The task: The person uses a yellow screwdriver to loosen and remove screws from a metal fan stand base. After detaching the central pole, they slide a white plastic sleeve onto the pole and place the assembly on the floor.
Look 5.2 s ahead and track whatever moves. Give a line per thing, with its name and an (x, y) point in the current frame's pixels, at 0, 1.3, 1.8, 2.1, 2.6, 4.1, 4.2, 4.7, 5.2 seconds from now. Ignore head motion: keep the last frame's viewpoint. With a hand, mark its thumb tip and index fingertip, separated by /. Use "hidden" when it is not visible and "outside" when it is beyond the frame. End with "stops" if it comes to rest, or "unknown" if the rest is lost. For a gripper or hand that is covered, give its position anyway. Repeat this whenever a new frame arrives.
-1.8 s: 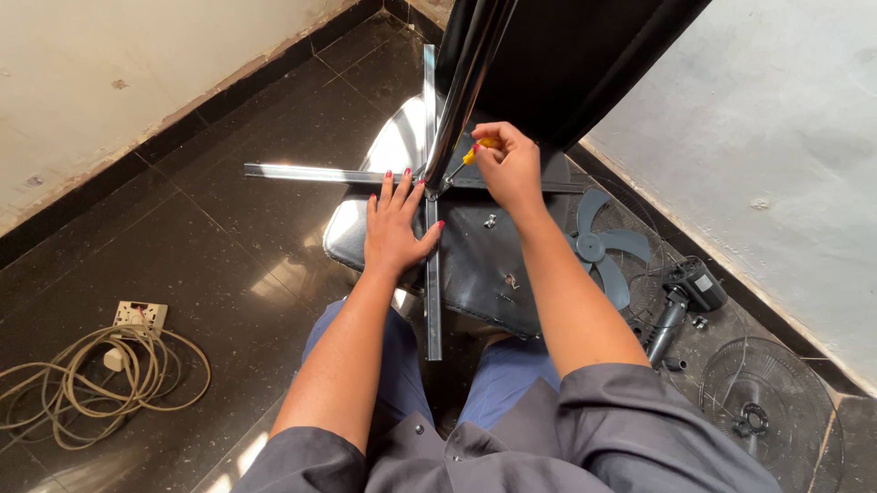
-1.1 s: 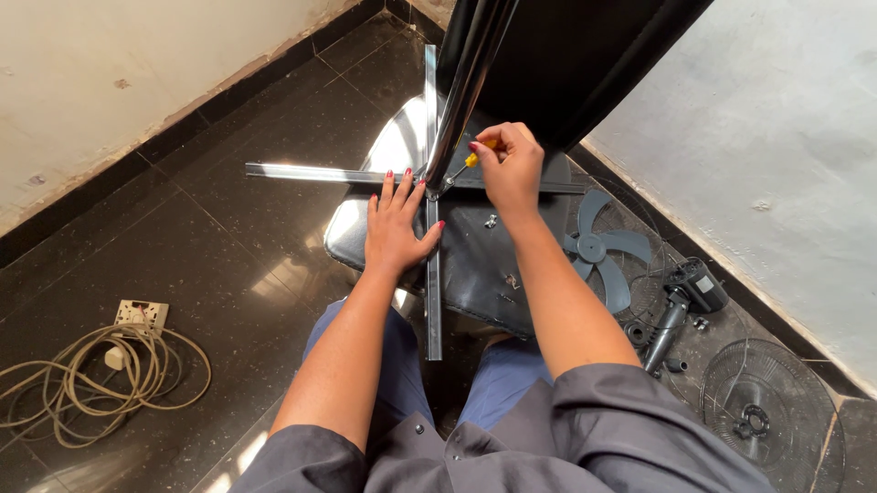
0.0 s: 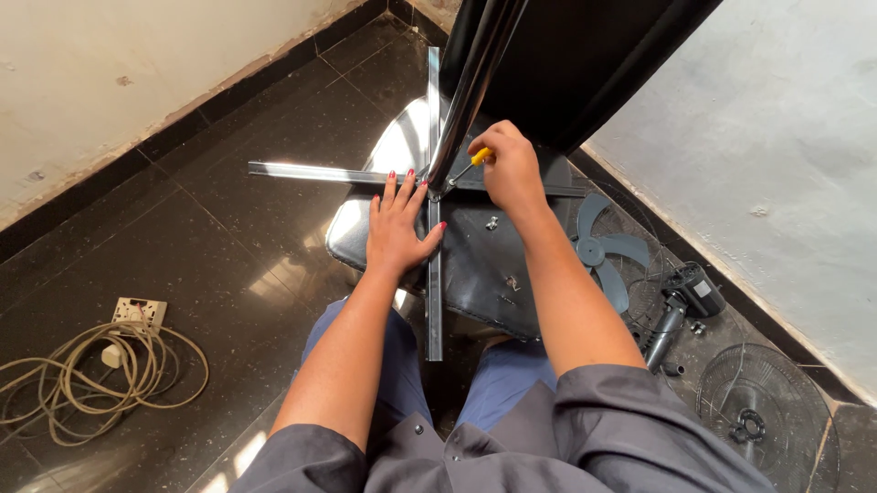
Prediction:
right hand: (485, 158)/(476, 149) (482, 164)/(478, 127) (490, 143)/(508, 147) (484, 155)/(482, 145) (481, 151)/(483, 119) (469, 155)/(483, 148) (473, 148)/(485, 135) (473, 165)/(471, 145) (469, 173)/(475, 169)

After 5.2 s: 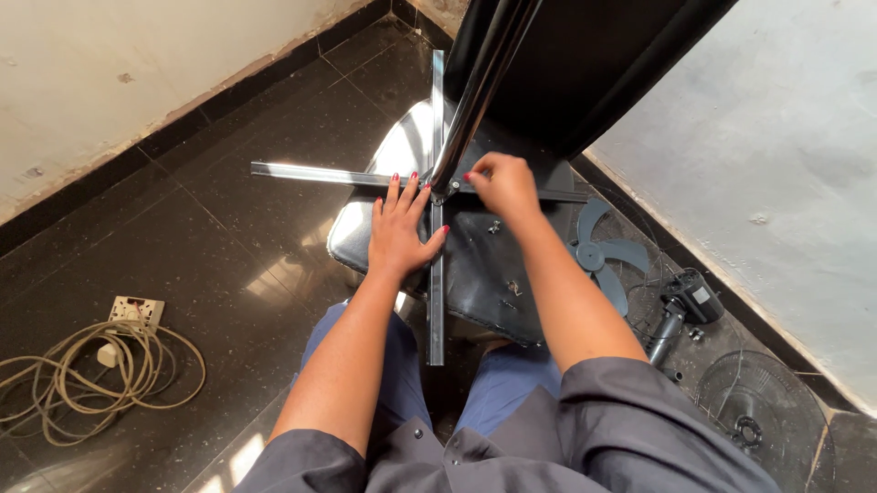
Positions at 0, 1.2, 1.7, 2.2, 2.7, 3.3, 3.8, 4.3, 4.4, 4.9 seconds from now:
yellow screwdriver: hidden hidden hidden hidden hidden (516, 197) (483, 180) (529, 221) (528, 223) (542, 238)
small metal screw: (455, 185) (453, 185) (452, 185) (454, 185) (453, 185) (454, 186) (456, 185) (507, 225) (506, 226) (515, 223)
right hand: (472, 176)/(477, 172) (456, 186)/(458, 180) (455, 186)/(458, 180) (455, 185)/(466, 184) (456, 185)/(462, 181) (461, 190)/(455, 177) (464, 184)/(467, 179) (510, 226)/(510, 221) (511, 226)/(511, 222) (523, 234)/(527, 223)

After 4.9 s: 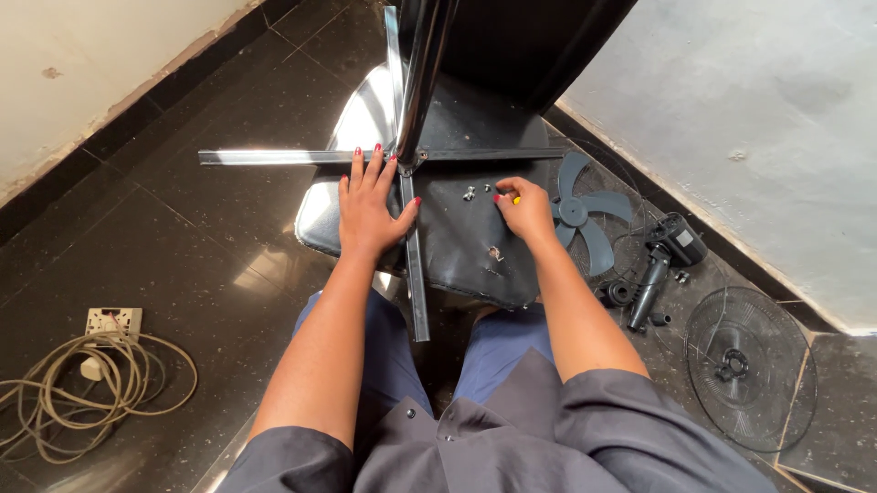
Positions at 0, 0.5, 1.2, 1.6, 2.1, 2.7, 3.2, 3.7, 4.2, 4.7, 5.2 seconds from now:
yellow screwdriver: (517, 200) (502, 196) (451, 178) (418, 167) (401, 189) (448, 211) (494, 232) (481, 166) (478, 162) (488, 157) (551, 130)
black fan pole with white sleeve: (423, 68) (423, 68) (423, 59) (411, 61) (328, 37) (272, 30) (275, 69) (349, 169) (378, 175) (389, 171) (471, 149)
small metal screw: (488, 188) (477, 188) (468, 183) (468, 183) (468, 183) (468, 183) (468, 183) (468, 183) (468, 183) (468, 183) hidden
left hand: (415, 205)/(392, 160) (413, 205)/(387, 159) (411, 211)/(364, 157) (414, 211)/(371, 161) (366, 41)/outside (340, 57)/(327, 64) (296, 199)/(276, 181) (299, 270)/(278, 263) (312, 270)/(295, 262) (322, 277)/(307, 263) (369, 301)/(359, 274)
right hand: (497, 198)/(500, 186) (483, 194)/(486, 181) (391, 184)/(411, 132) (399, 171)/(417, 118) (385, 196)/(391, 167) (355, 219)/(365, 190) (488, 190)/(489, 182) (514, 163)/(511, 163) (511, 153)/(512, 154) (507, 183)/(520, 168) (555, 172)/(583, 149)

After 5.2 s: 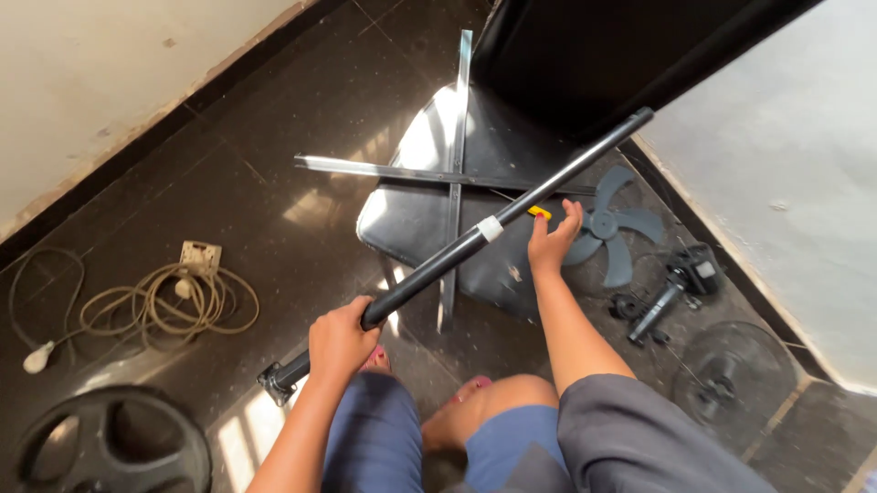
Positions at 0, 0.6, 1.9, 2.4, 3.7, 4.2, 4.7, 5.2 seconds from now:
yellow screwdriver: (530, 208) (472, 248) stops
black fan pole with white sleeve: (455, 255) (539, 362) (578, 479) outside (433, 454) (421, 476) (376, 480) (389, 479)
left hand: (379, 324)/(373, 302) (406, 430)/(401, 413) (355, 485)/(327, 476) (554, 490)/(516, 472) (445, 440)/(442, 444) (454, 446)/(450, 458) (417, 432)/(416, 447) (386, 428)/(384, 444)
right hand: (544, 218)/(569, 202) (674, 240)/(652, 284) (876, 463)/outside (792, 487)/(722, 481) outside outside outside outside

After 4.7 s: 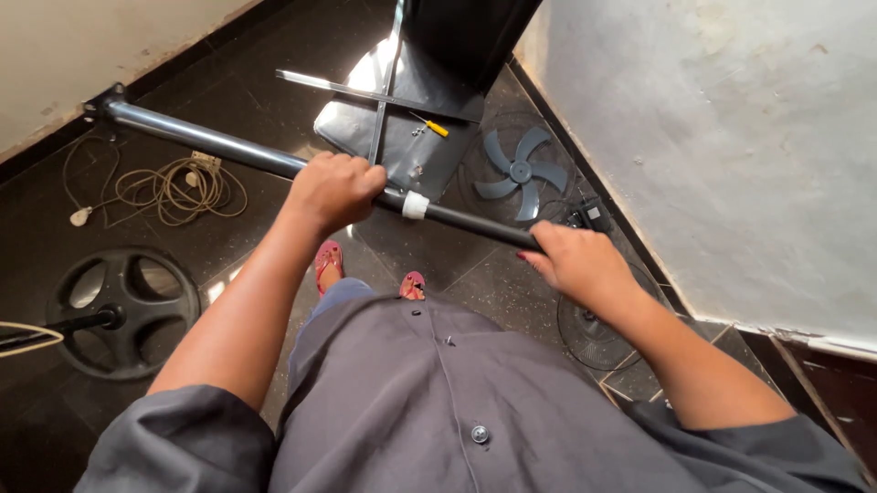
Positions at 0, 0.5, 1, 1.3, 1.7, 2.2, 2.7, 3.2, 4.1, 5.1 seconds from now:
black fan pole with white sleeve: (356, 186) (362, 193) (365, 178) (383, 189) (368, 204) (333, 190) (339, 173) (350, 186) (428, 193) (415, 193)
left hand: (378, 182)/(376, 186) (365, 185)/(363, 187) (371, 191)/(371, 185) (398, 184)/(396, 187) (365, 212)/(365, 203) (347, 203)/(346, 196) (355, 177)/(353, 177) (351, 195)/(360, 188) (414, 209)/(413, 200) (413, 198)/(407, 192)
right hand: (519, 258)/(540, 244) (502, 290)/(520, 301) (533, 197)/(546, 190) (469, 231)/(478, 203) (392, 227)/(418, 209) (372, 229)/(381, 222) (384, 216)/(398, 208) (389, 210)/(406, 187) (549, 142)/(530, 192) (483, 168)/(464, 170)

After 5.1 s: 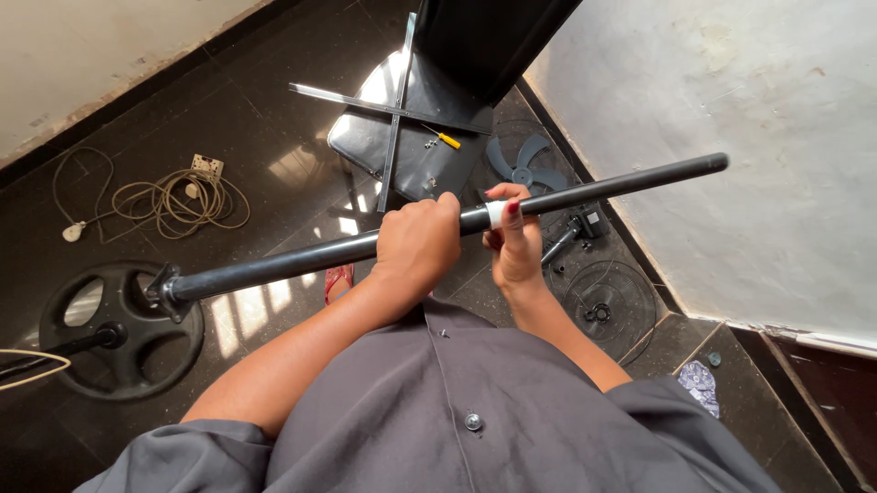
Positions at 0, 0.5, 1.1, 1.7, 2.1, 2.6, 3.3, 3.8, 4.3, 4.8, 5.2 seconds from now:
black fan pole with white sleeve: (449, 223) (463, 224) (418, 200) (401, 211) (394, 202) (385, 200) (397, 208) (406, 206) (514, 216) (494, 201) (486, 197)
left hand: (447, 227)/(441, 222) (447, 243)/(452, 236) (414, 208)/(421, 201) (426, 202)/(418, 206) (416, 203)/(410, 193) (409, 198)/(412, 199) (408, 199)/(405, 201) (399, 202)/(407, 197) (348, 209)/(337, 201) (333, 219)/(318, 214) (345, 258)/(337, 250)
right hand: (519, 203)/(496, 201) (496, 192)/(508, 206) (478, 209)/(477, 209) (450, 253)/(467, 237) (442, 220)/(447, 205) (445, 198)/(446, 196) (472, 239)/(492, 223) (482, 259)/(500, 252) (593, 233)/(600, 223) (596, 192)/(601, 191) (591, 188)/(631, 169)

